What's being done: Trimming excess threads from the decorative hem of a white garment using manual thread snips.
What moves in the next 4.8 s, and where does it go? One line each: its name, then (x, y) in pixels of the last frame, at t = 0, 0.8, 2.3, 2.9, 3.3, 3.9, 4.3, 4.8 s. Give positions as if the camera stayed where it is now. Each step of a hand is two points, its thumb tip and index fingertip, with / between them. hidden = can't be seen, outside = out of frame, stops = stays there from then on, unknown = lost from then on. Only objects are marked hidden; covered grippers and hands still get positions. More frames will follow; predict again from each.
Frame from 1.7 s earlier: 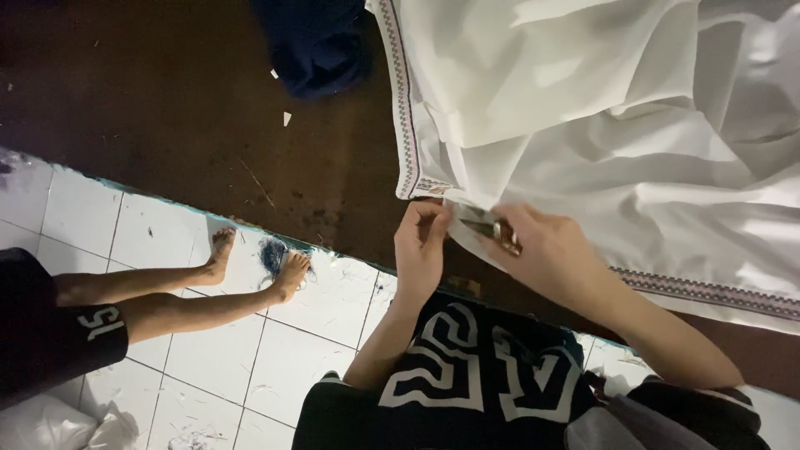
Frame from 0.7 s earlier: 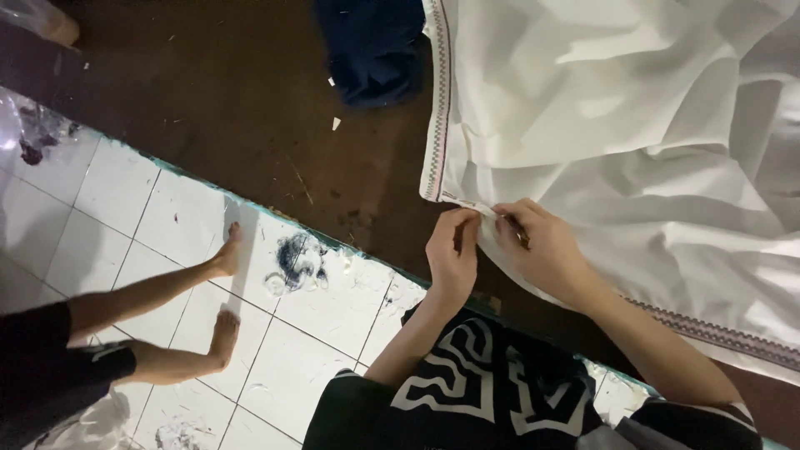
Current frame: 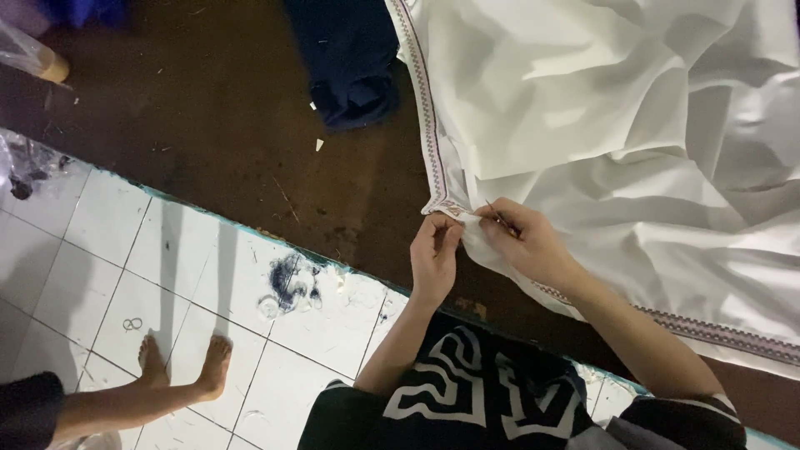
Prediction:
white garment with patterned trim: (612, 156) (612, 155) (614, 160) (609, 162) (584, 166) (589, 165) (584, 174) (586, 183)
dark metal thread snips: (504, 222) (488, 251) (480, 243) (479, 242) (511, 269) (510, 270) (513, 267) (520, 257)
left hand: (457, 223)/(458, 231) (462, 225)/(462, 236) (454, 227)/(459, 241) (432, 247)/(430, 248) (361, 245)/(348, 224) (406, 235)/(412, 223) (459, 280)/(458, 274) (470, 269)/(477, 257)
right hand: (488, 224)/(479, 223) (488, 263)/(500, 252) (483, 257)/(499, 250) (483, 260)/(492, 246) (500, 280)/(502, 241) (506, 284)/(501, 268) (509, 273)/(504, 268) (511, 261)/(510, 261)

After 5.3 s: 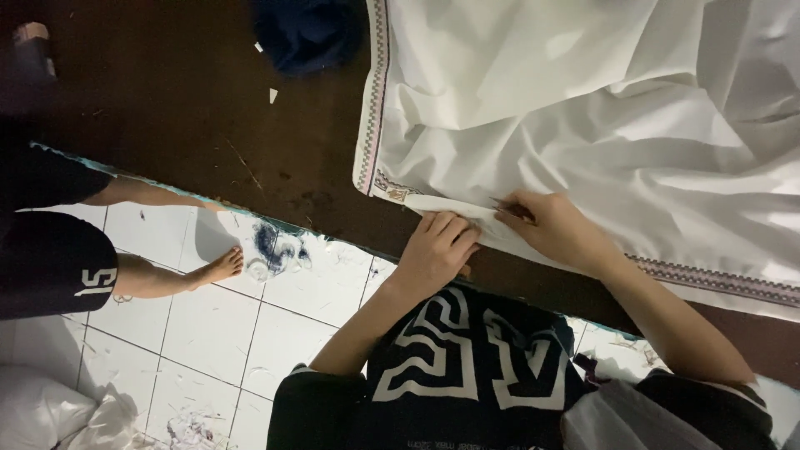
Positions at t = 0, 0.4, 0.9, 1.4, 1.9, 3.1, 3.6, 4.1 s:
white garment with patterned trim: (588, 131) (587, 138) (584, 136) (574, 121) (557, 140) (571, 120) (579, 119) (612, 134)
dark metal thread snips: (516, 210) (507, 239) (491, 245) (454, 232) (449, 243) (450, 228) (486, 236) (576, 251)
left hand: (478, 236)/(472, 238) (467, 229)/(469, 231) (465, 232)/(467, 233) (415, 216)/(420, 220) (412, 218)/(415, 228) (415, 211)/(425, 207) (326, 222)/(332, 210) (464, 225)/(462, 215)
right hand: (503, 214)/(502, 209) (501, 256)/(507, 229) (496, 265)/(513, 254) (450, 246)/(477, 247) (445, 255)/(472, 254) (448, 240)/(460, 226) (488, 251)/(485, 235) (560, 256)/(568, 247)

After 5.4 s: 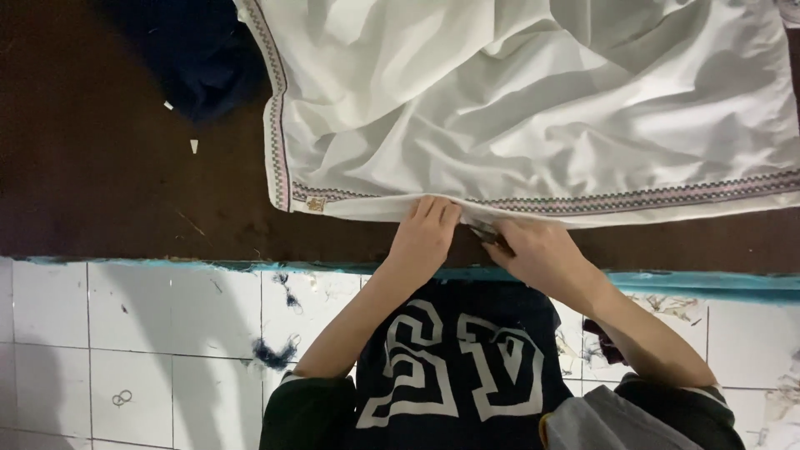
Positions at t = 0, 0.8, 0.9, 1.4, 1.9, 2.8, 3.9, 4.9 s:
white garment with patterned trim: (531, 106) (490, 104) (486, 105) (484, 107) (510, 106) (503, 113) (500, 117) (493, 120)
dark metal thread snips: (488, 234) (444, 221) (438, 223) (572, 200) (530, 205) (502, 193) (508, 231) (460, 227)
left hand: (454, 219)/(452, 216) (406, 193)/(409, 198) (404, 192)/(407, 198) (238, 219)/(226, 212) (352, 202)/(333, 189) (473, 217)/(475, 215) (474, 215)/(471, 217) (417, 208)/(417, 212)
right hand: (488, 245)/(496, 231) (443, 232)/(450, 221) (437, 233)/(445, 227) (541, 226)/(548, 199) (526, 216)/(520, 203) (494, 199)/(499, 204) (506, 244)/(512, 225) (457, 239)/(466, 228)

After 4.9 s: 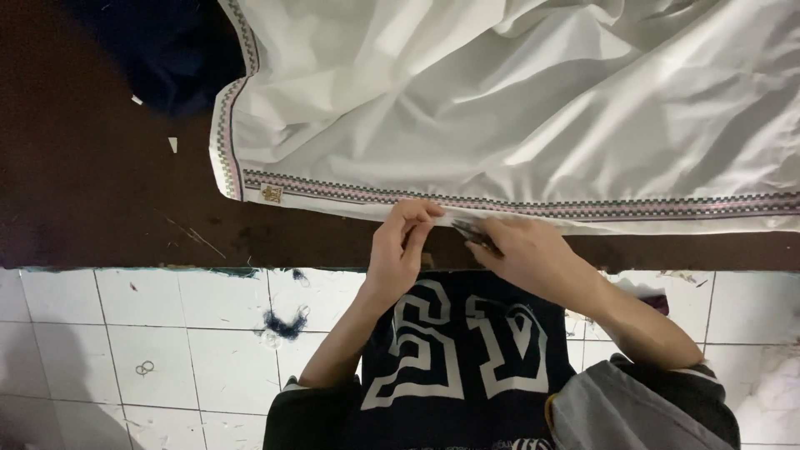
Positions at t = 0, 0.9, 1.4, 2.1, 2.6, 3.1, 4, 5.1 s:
white garment with patterned trim: (512, 112) (512, 111) (491, 102) (498, 106) (499, 106) (500, 106) (498, 111) (495, 115)
dark metal thread snips: (474, 234) (618, 213) (560, 227) (563, 206) (564, 207) (572, 198) (540, 243) (528, 240)
left hand: (428, 222)/(427, 227) (390, 227)/(383, 203) (353, 182)/(354, 178) (500, 226)/(495, 224) (505, 220)/(496, 228) (504, 240)/(497, 232) (497, 220)/(500, 225) (511, 232)/(502, 231)
right hand: (471, 248)/(480, 233) (578, 229)/(593, 196) (560, 234)/(551, 216) (559, 214)/(553, 202) (554, 211)/(550, 202) (557, 200)/(554, 197) (539, 256)/(548, 237) (530, 254)/(543, 248)

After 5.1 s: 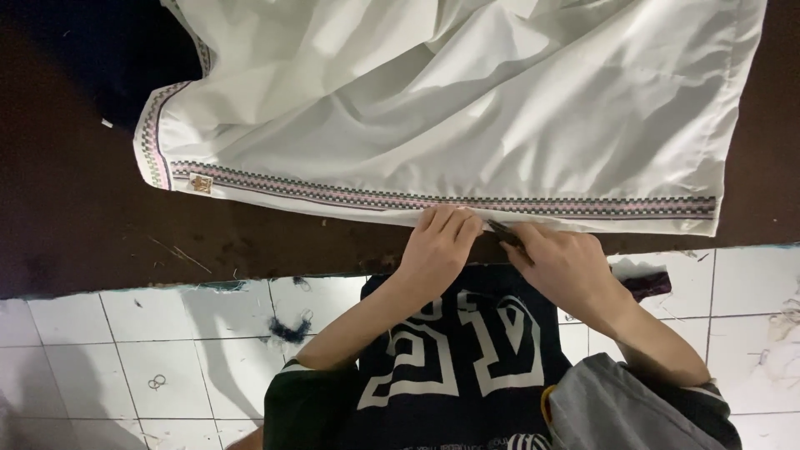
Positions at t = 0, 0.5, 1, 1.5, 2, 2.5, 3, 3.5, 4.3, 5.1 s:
white garment with patterned trim: (460, 110) (463, 112) (465, 114) (465, 107) (440, 102) (437, 106) (447, 118) (453, 71) (451, 81) (445, 93)
dark metal thread snips: (504, 233) (500, 236) (461, 230) (627, 166) (567, 239) (565, 241) (563, 235) (569, 242) (601, 205) (610, 202)
left hand: (485, 226)/(475, 227) (455, 226)/(453, 229) (434, 217)/(437, 224) (553, 315)/(545, 294) (374, 204)/(371, 198) (478, 275)/(484, 268) (486, 235)/(490, 187) (442, 235)/(442, 216) (411, 199)/(405, 197) (491, 276)/(495, 266)
right hand: (507, 247)/(520, 240) (498, 248)/(513, 248) (461, 244)/(479, 240) (604, 182)/(628, 150) (562, 242)/(554, 221) (569, 236)/(552, 229) (556, 229)/(552, 220) (570, 251)/(567, 220) (580, 214)/(615, 225) (587, 212)/(615, 224)

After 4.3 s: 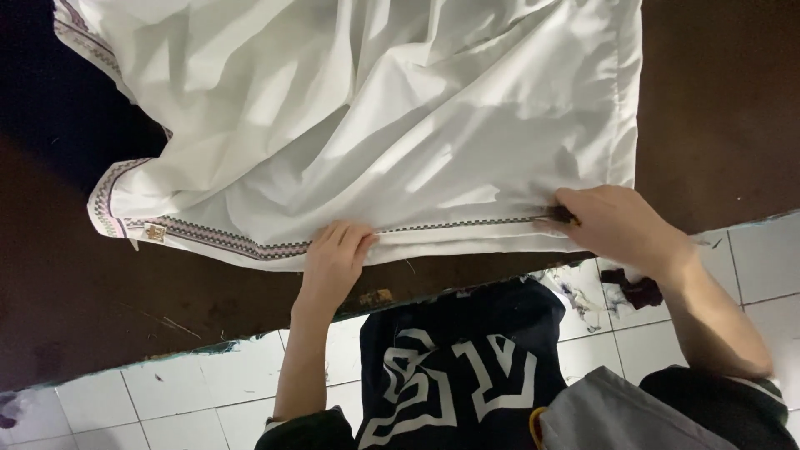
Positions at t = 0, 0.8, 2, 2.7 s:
white garment with patterned trim: (388, 125) (382, 138) (337, 143) (345, 135)
dark metal thread snips: (558, 215) (564, 211) (481, 60) (529, 153)
left hand: (374, 238)/(369, 237) (463, 302)/(462, 292) (263, 218)/(204, 208) (223, 56)/(186, 16)
right hand: (539, 227)/(576, 233) (544, 224)/(575, 231) (476, 66)/(479, 41) (498, 151)/(509, 120)

